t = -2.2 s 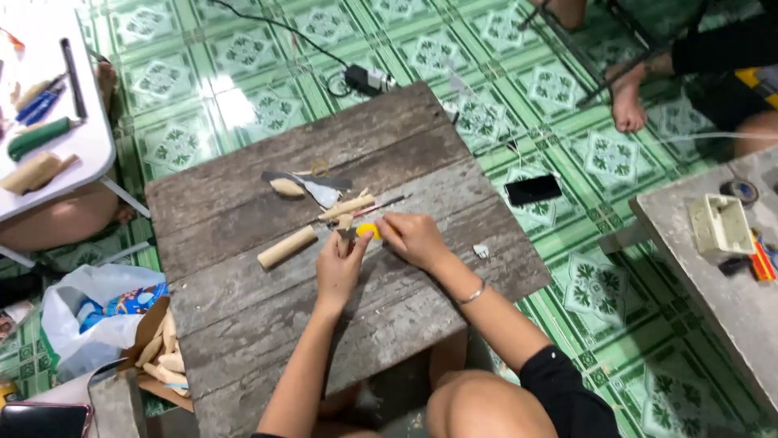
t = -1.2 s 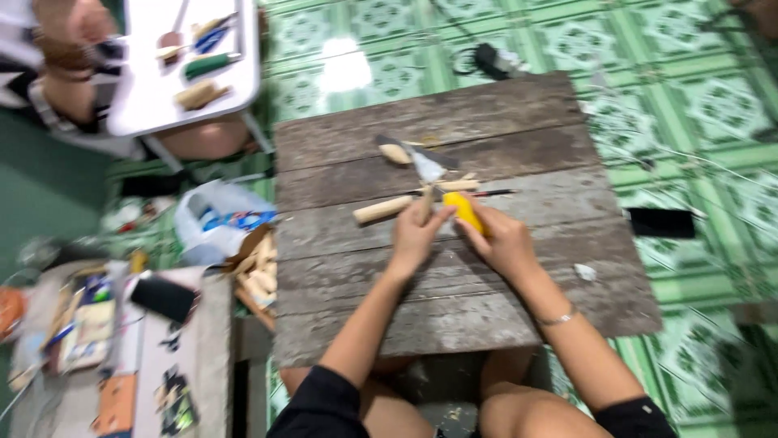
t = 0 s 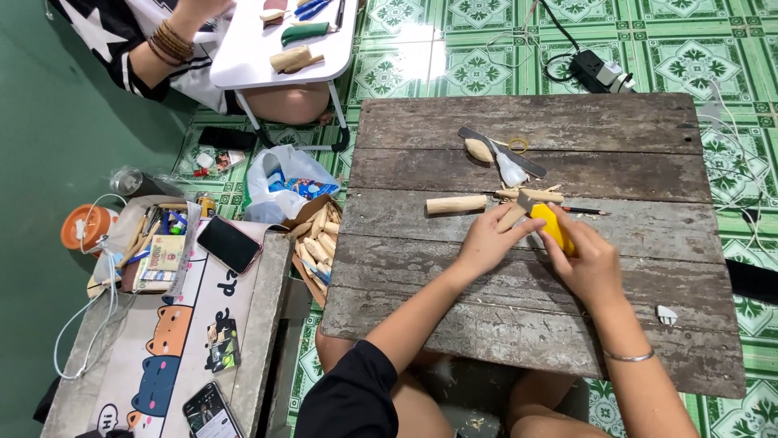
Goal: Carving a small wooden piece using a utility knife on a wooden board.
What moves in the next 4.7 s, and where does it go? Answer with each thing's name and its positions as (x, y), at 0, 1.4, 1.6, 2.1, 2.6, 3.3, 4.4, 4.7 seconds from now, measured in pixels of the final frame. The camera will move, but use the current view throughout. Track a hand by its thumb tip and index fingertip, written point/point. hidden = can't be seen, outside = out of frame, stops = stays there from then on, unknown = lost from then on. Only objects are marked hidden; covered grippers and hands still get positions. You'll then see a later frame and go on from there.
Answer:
left hand: (547, 221)/(534, 201) (548, 237)/(539, 193) (554, 230)/(540, 186) (550, 239)/(545, 182) (545, 228)/(537, 188) (559, 238)/(547, 187) (546, 232)/(535, 184) (547, 239)/(538, 192)
right hand: (542, 236)/(548, 209) (541, 246)/(546, 229) stops

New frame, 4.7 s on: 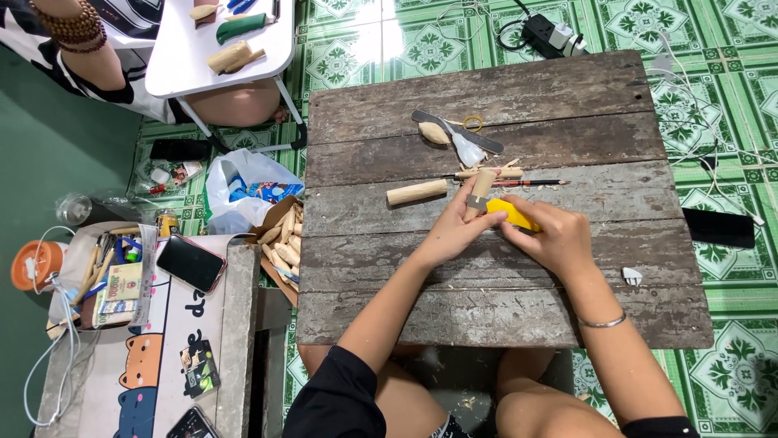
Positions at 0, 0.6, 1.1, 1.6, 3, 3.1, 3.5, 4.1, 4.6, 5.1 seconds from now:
left hand: (504, 217)/(492, 169) (503, 205)/(490, 171) (505, 209)/(488, 167) (512, 212)/(493, 166) (498, 216)/(478, 176) (499, 215)/(478, 176) (511, 201)/(489, 196) (507, 210)/(491, 203) (501, 206)/(477, 207) (504, 210)/(479, 207)

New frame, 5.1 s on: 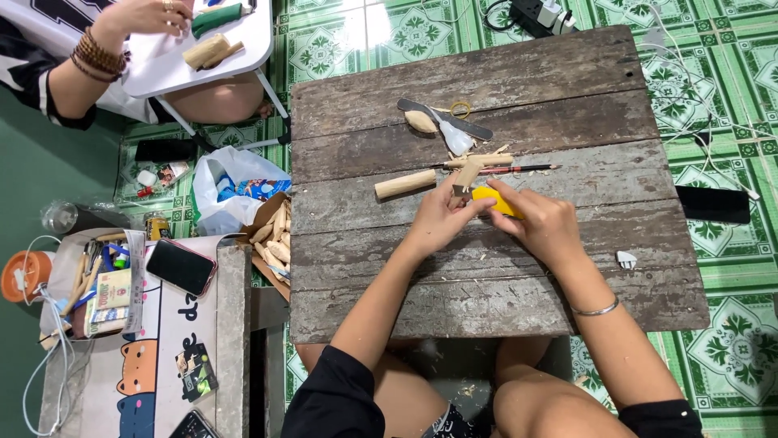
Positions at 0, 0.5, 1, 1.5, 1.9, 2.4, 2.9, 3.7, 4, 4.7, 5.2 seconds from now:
left hand: (495, 201)/(470, 199) (507, 207)/(482, 202) (494, 189)/(469, 209) (503, 197)/(477, 210) (500, 196)/(477, 202) (498, 189)/(476, 204) (503, 197)/(478, 207) (502, 186)/(479, 194) (504, 192)/(482, 195) (494, 201)/(483, 177) (508, 191)/(490, 187)

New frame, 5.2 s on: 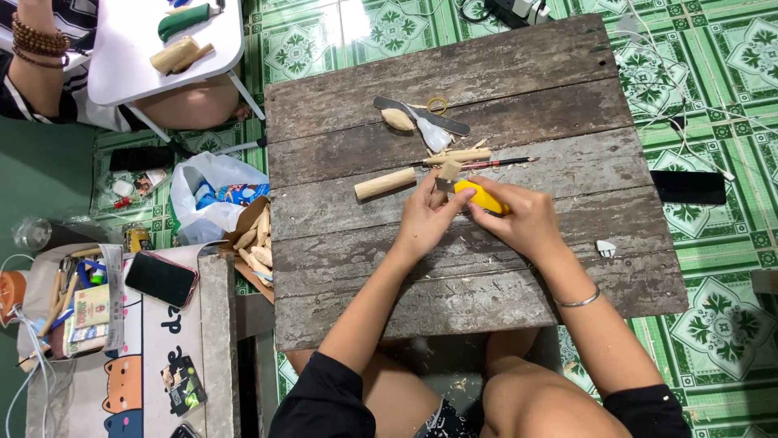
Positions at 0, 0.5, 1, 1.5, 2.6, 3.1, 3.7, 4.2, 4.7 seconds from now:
left hand: (484, 187)/(466, 183) (483, 191)/(460, 195) (468, 178)/(452, 195) (484, 196)/(467, 186) (477, 197)/(461, 197) (470, 189)/(449, 206) (481, 198)/(454, 205) (482, 198)/(458, 192) (480, 210)/(459, 206)
right hand: (470, 205)/(473, 182) (475, 206)/(477, 181) (462, 204)/(464, 183) (477, 205)/(480, 186) (470, 212)/(471, 190) (468, 205)/(470, 181) (475, 208)/(473, 187) (471, 219)/(474, 197) (475, 221)/(477, 199)

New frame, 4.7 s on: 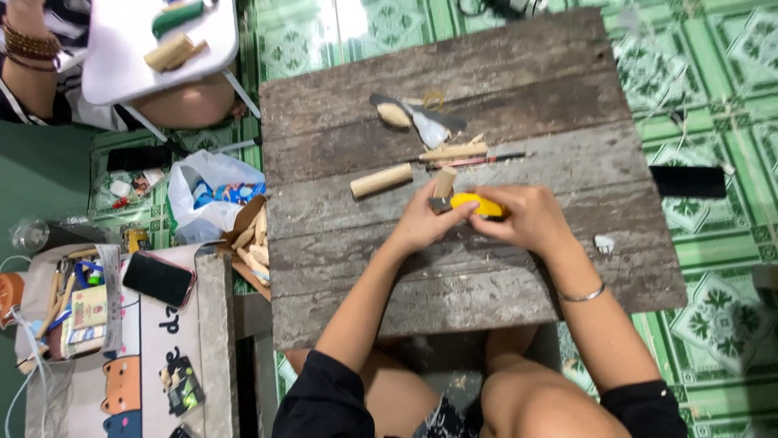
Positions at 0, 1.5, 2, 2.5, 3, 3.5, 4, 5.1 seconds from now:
yellow utility knife: (474, 204) (475, 206) (474, 197) (499, 173) (480, 196) (473, 204) (476, 197) (478, 190)
left hand: (476, 207)/(455, 203) (476, 207)/(459, 207) (472, 197)/(455, 200) (432, 170)/(441, 155) (474, 208)/(461, 194) (465, 208)/(453, 194) (468, 197)/(462, 182) (478, 191)/(455, 201)
right hand: (472, 218)/(474, 196) (469, 220)/(466, 197) (471, 208)/(470, 186) (493, 188)/(505, 158) (476, 207)/(479, 186) (470, 214)/(471, 195) (471, 207)/(474, 186) (473, 202)/(474, 179)

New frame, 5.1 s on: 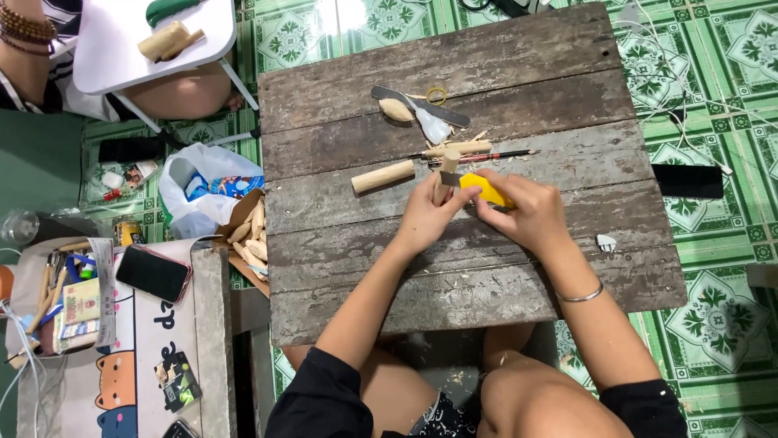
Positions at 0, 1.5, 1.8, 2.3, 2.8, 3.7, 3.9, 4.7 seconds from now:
left hand: (482, 188)/(458, 198) (469, 193)/(464, 182) (476, 203)/(468, 183) (480, 178)/(459, 187) (483, 185)/(462, 188) (480, 192)/(474, 163) (479, 183)/(467, 162) (480, 195)/(464, 185)

